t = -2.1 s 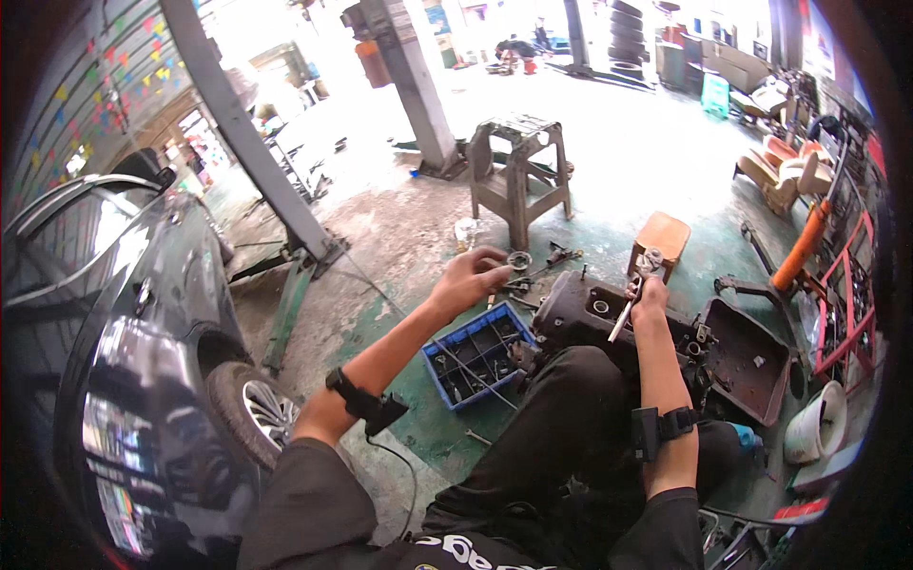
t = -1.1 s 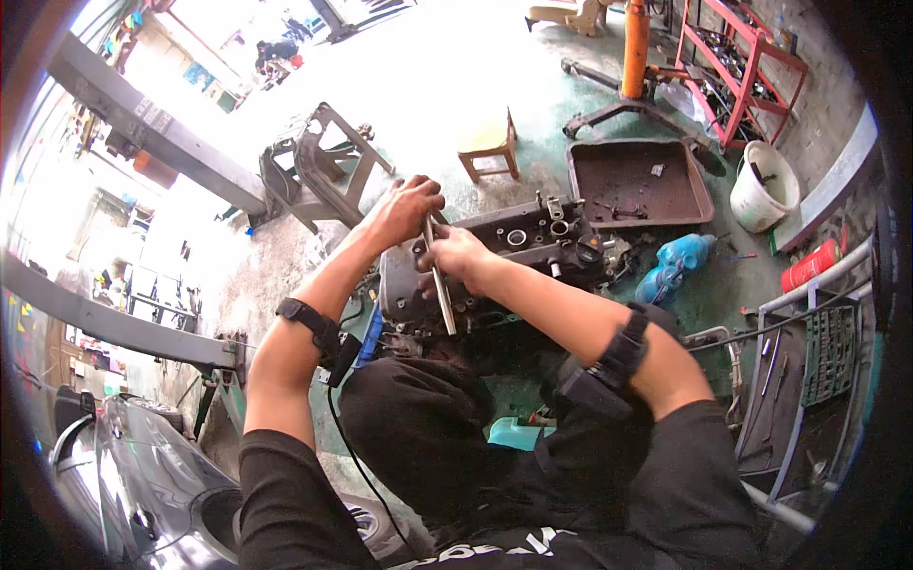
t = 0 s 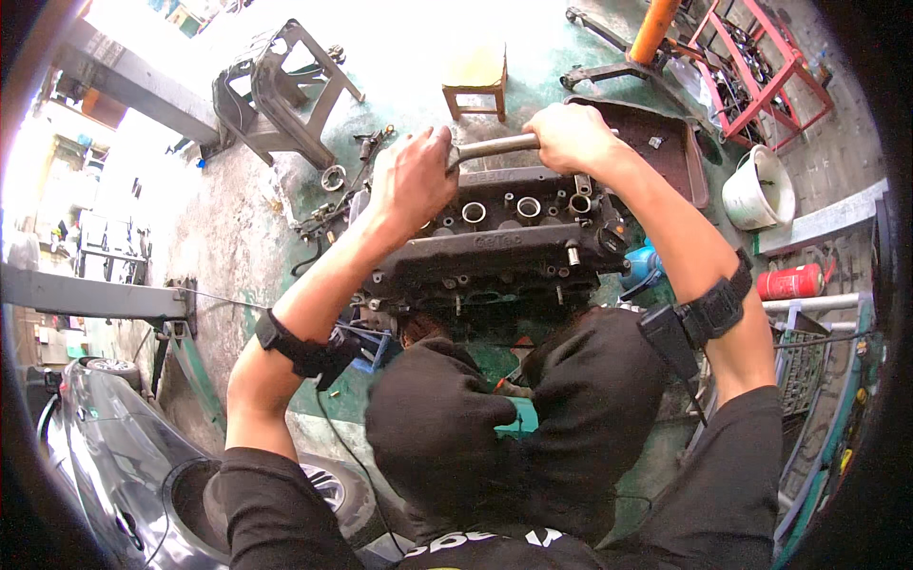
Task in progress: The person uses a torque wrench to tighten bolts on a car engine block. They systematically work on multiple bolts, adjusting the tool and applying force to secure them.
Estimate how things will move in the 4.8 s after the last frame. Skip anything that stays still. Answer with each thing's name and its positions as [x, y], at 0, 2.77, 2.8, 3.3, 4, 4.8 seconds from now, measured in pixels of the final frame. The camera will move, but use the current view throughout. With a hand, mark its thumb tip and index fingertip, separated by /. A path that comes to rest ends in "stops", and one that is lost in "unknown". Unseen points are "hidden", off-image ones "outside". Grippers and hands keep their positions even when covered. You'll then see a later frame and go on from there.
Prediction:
long silver ratchet wrench with socket extension: [494, 147] [435, 98] [423, 97] [409, 180] [434, 148] [516, 123]
left hand: [447, 158]/[435, 144] [414, 186]/[401, 144] [407, 181]/[391, 137] [413, 210]/[404, 217] [441, 187]/[421, 149] [453, 150]/[434, 125]
right hand: [549, 140]/[539, 133] [451, 135]/[462, 102] [452, 135]/[459, 101] [433, 148]/[434, 140] [452, 138]/[458, 138] [461, 140]/[462, 113]

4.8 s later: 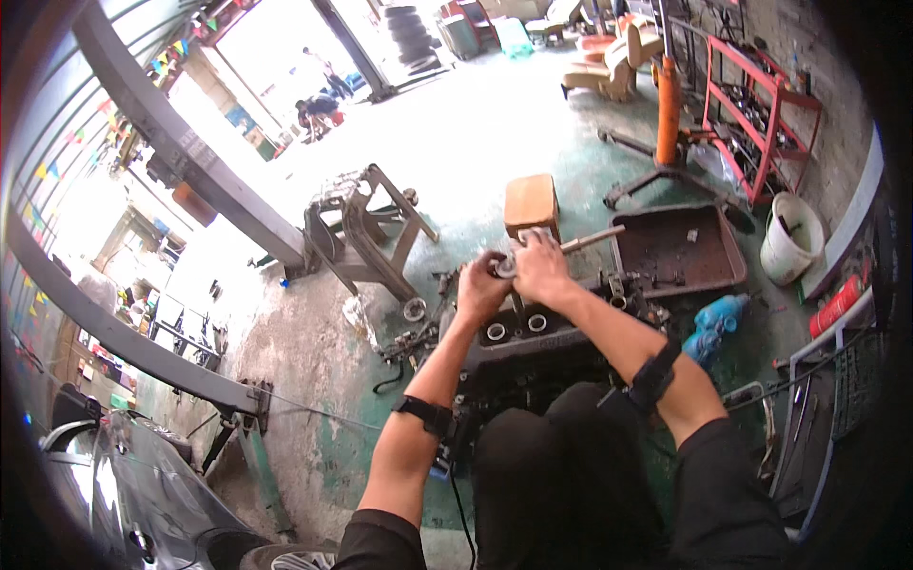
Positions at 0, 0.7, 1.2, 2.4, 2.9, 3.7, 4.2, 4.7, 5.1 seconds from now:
long silver ratchet wrench with socket extension: [561, 249] [570, 256] [572, 282] [546, 325] [564, 310] [564, 270] [554, 308] [545, 275] [535, 309]
left hand: [518, 275]/[503, 258] [527, 277]/[516, 263] [530, 282]/[522, 268] [537, 280]/[533, 280] [540, 278]/[540, 274] [534, 276]/[534, 282] [529, 280]/[527, 281] [525, 280]/[522, 287] [518, 278]/[514, 286]
right hand: [523, 268]/[522, 247] [613, 233]/[645, 228] [609, 302]/[602, 288] [550, 360]/[557, 339] [577, 335]/[573, 322] [589, 288]/[579, 288] [572, 307]/[562, 308] [582, 289]/[569, 288] [556, 316]/[553, 313]

